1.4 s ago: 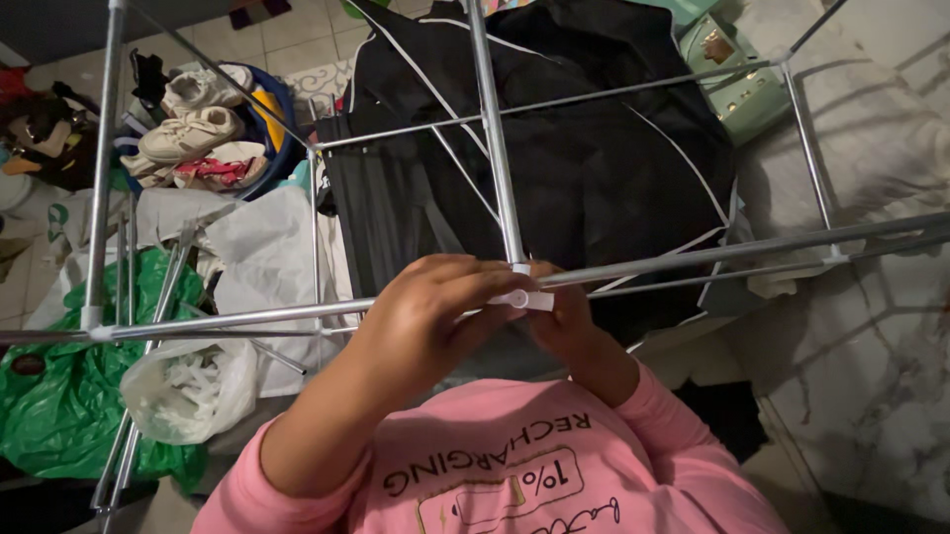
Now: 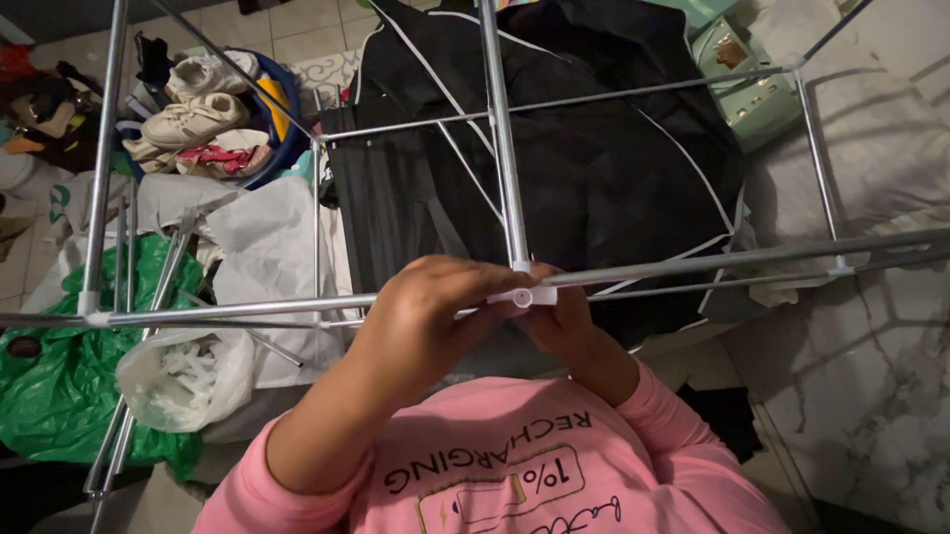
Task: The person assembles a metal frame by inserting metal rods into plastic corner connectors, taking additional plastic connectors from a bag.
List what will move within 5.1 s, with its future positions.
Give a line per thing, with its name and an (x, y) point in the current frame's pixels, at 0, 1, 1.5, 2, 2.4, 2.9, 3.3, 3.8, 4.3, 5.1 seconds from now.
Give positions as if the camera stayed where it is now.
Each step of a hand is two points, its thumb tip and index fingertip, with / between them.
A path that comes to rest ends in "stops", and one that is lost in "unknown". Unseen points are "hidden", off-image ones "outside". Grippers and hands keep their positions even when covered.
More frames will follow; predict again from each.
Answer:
white plastic corner connector: (525, 294) (517, 294) (506, 292) (511, 293) (516, 293) (526, 289) (527, 296) (534, 298) (545, 291) (546, 304)
long silver metal rod: (750, 257) (736, 267) (733, 268) (736, 269) (738, 269) (731, 262) (716, 271) (704, 278) (708, 276) (715, 282)
silver metal rod: (297, 304) (291, 307) (281, 305) (286, 305) (290, 311) (297, 303) (298, 309) (299, 306) (309, 308) (251, 316)
left hand: (515, 309)/(522, 282) (510, 315)/(514, 281) (502, 313)/(507, 282) (504, 312)/(510, 283) (509, 310)/(511, 279) (518, 310)/(521, 271) (502, 320)/(495, 273) (478, 319)/(479, 287) (482, 319)/(489, 288) (512, 249)/(540, 217)
right hand: (521, 300)/(518, 282) (590, 296)/(575, 276) (600, 296)/(584, 279) (610, 296)/(595, 280) (601, 298)/(589, 280) (603, 290)/(593, 276) (611, 301)/(595, 281) (558, 313)/(561, 298) (560, 306)/(570, 288) (548, 321)/(569, 302)

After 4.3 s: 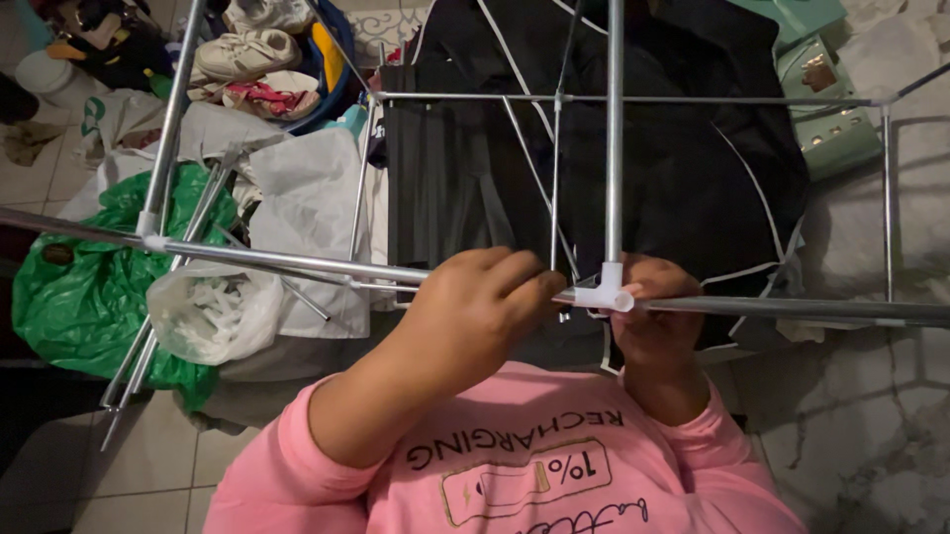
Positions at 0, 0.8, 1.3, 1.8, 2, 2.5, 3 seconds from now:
white plastic corner connector: (607, 294) (606, 307) (624, 293) (638, 285) stops
long silver metal rod: (794, 309) (802, 316) (810, 304) stops
silver metal rod: (364, 270) (306, 269) stops
silver metal crossbar rod: (615, 131) (615, 131) (620, 126) (624, 114) stops
left hand: (543, 312)/(557, 282) (592, 246)/(631, 218) (627, 221)/(630, 207) (634, 213)/(633, 202) (636, 214)/(639, 204) (642, 216)/(646, 205) (646, 214)/(646, 203)
right hand: (620, 312)/(635, 295) (605, 325)/(630, 308) (613, 311)/(643, 289) (635, 304)/(660, 280) (640, 307)/(663, 285) (646, 311)/(664, 290) (650, 307)/(664, 287)

